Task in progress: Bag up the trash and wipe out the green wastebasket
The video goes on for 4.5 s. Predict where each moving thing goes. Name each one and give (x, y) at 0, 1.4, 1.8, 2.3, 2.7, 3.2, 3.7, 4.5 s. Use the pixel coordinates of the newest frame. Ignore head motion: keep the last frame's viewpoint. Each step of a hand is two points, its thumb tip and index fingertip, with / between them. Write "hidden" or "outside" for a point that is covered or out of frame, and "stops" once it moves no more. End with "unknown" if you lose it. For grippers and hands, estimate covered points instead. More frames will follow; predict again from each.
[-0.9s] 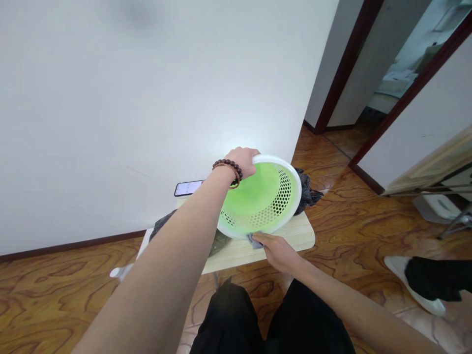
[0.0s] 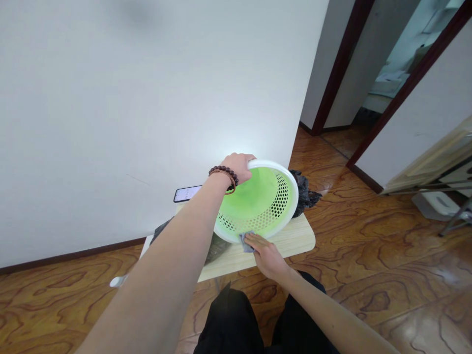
small gray cloth: (248, 242) (256, 220) (235, 216) (243, 227) (244, 225) (243, 227) (241, 216) (248, 235)
left hand: (247, 172)/(257, 163) (249, 172)/(259, 164) (257, 170)/(259, 164) (255, 172)/(245, 163) (245, 169)/(250, 157) (246, 167)/(250, 158) (246, 169)/(249, 163) (246, 168)/(248, 163)
right hand: (259, 250)/(244, 238) (266, 228)/(254, 215) (241, 224)/(233, 212) (241, 246)/(243, 226) (248, 232)/(245, 222) (244, 232)/(242, 222) (247, 216)/(246, 216) (255, 244)/(244, 235)

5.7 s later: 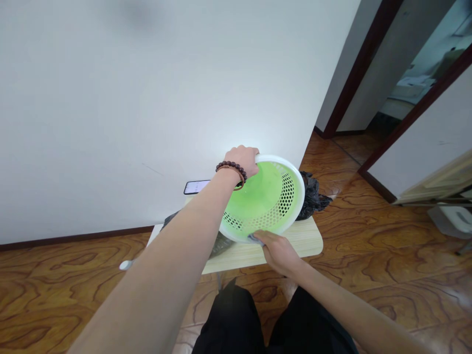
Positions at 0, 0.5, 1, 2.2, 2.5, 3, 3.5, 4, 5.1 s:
small gray cloth: (256, 238) (253, 221) (258, 239) (253, 208) (246, 222) (263, 207) (256, 233) (252, 218) (247, 232)
left hand: (253, 166)/(255, 161) (253, 165)/(256, 160) (254, 165)/(256, 160) (257, 166)/(257, 160) (256, 165)/(257, 161) (255, 165)/(257, 160) (254, 166)/(255, 158) (253, 165)/(255, 158) (265, 166)/(251, 160)
right hand: (267, 245)/(253, 233) (258, 229)/(252, 219) (270, 249)/(257, 233) (263, 216)/(255, 206) (254, 230)/(245, 219) (272, 216)/(262, 205) (263, 247)/(250, 232) (262, 231)/(249, 215) (250, 245)/(245, 229)

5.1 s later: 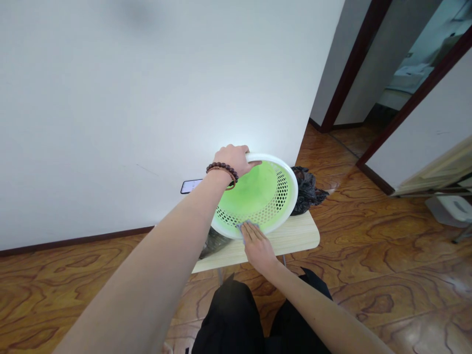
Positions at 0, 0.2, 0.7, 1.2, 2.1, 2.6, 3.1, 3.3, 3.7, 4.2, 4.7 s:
small gray cloth: (246, 229) (245, 226) (260, 222) (267, 223) (263, 213) (255, 210) (263, 234) (260, 206) (260, 209) (264, 238) (252, 208)
left hand: (260, 163)/(246, 157) (261, 164)/(247, 157) (239, 165)/(235, 159) (246, 162)/(240, 158) (250, 167)/(257, 160) stops
right hand: (248, 242)/(243, 226) (246, 234)/(241, 222) (261, 231)/(257, 221) (269, 232)/(264, 221) (268, 212)/(266, 214) (264, 215)/(255, 210) (277, 241)/(260, 234) (272, 213)/(260, 204) (266, 216)/(257, 210) (276, 251)/(260, 236) (256, 211)/(251, 207)

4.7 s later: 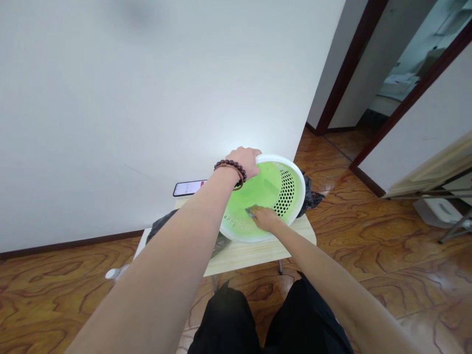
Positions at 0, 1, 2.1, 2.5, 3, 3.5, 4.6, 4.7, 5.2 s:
small gray cloth: (251, 211) (261, 218) (259, 230) (258, 211) (264, 240) (255, 202) (246, 206) (250, 211) (258, 232)
right hand: (255, 215)/(250, 210) (272, 227)/(260, 213) (271, 241)/(259, 228) (264, 219)/(256, 210) (275, 256)/(259, 240) (264, 210)/(254, 198) (257, 213)/(246, 204) (256, 215)/(247, 209) (266, 246)/(253, 230)

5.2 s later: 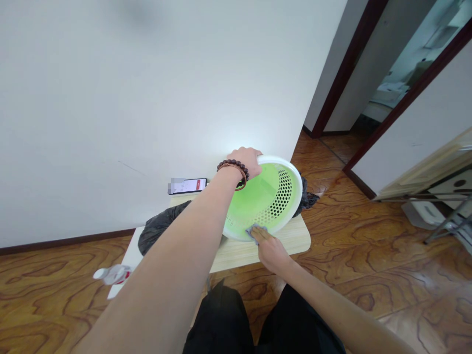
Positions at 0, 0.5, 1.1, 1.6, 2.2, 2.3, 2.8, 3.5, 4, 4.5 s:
small gray cloth: (254, 232) (245, 209) (250, 232) (252, 214) (251, 232) (253, 239) (245, 209) (249, 241) (244, 216) (250, 245)
right hand: (262, 246)/(249, 231) (254, 217)/(244, 207) (259, 248)/(243, 231) (264, 224)/(251, 210) (259, 245)/(245, 231) (263, 257)/(247, 240) (254, 218)/(245, 203) (262, 248)/(247, 236) (252, 225)/(243, 214) (262, 257)/(247, 240)

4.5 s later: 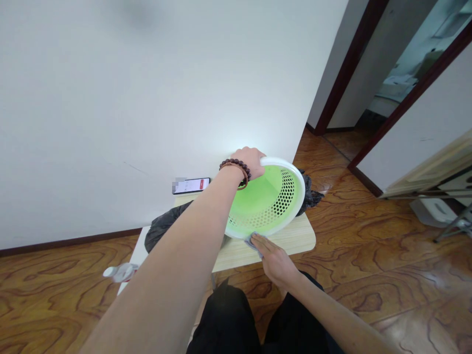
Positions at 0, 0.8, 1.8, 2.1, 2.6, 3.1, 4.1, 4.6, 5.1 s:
small gray cloth: (254, 243) (245, 225) (253, 202) (248, 211) (256, 239) (251, 212) (251, 207) (252, 213) (250, 216)
left hand: (259, 171)/(265, 164) (274, 169)/(268, 163) (261, 166)/(261, 164) stops
right hand: (266, 255)/(251, 239) (253, 237)/(241, 222) (264, 207)/(255, 202) (255, 219)/(247, 210) (267, 247)/(256, 238) (255, 212)/(250, 212) (255, 205)/(252, 199) (251, 205)/(251, 204) (248, 212)/(251, 210)

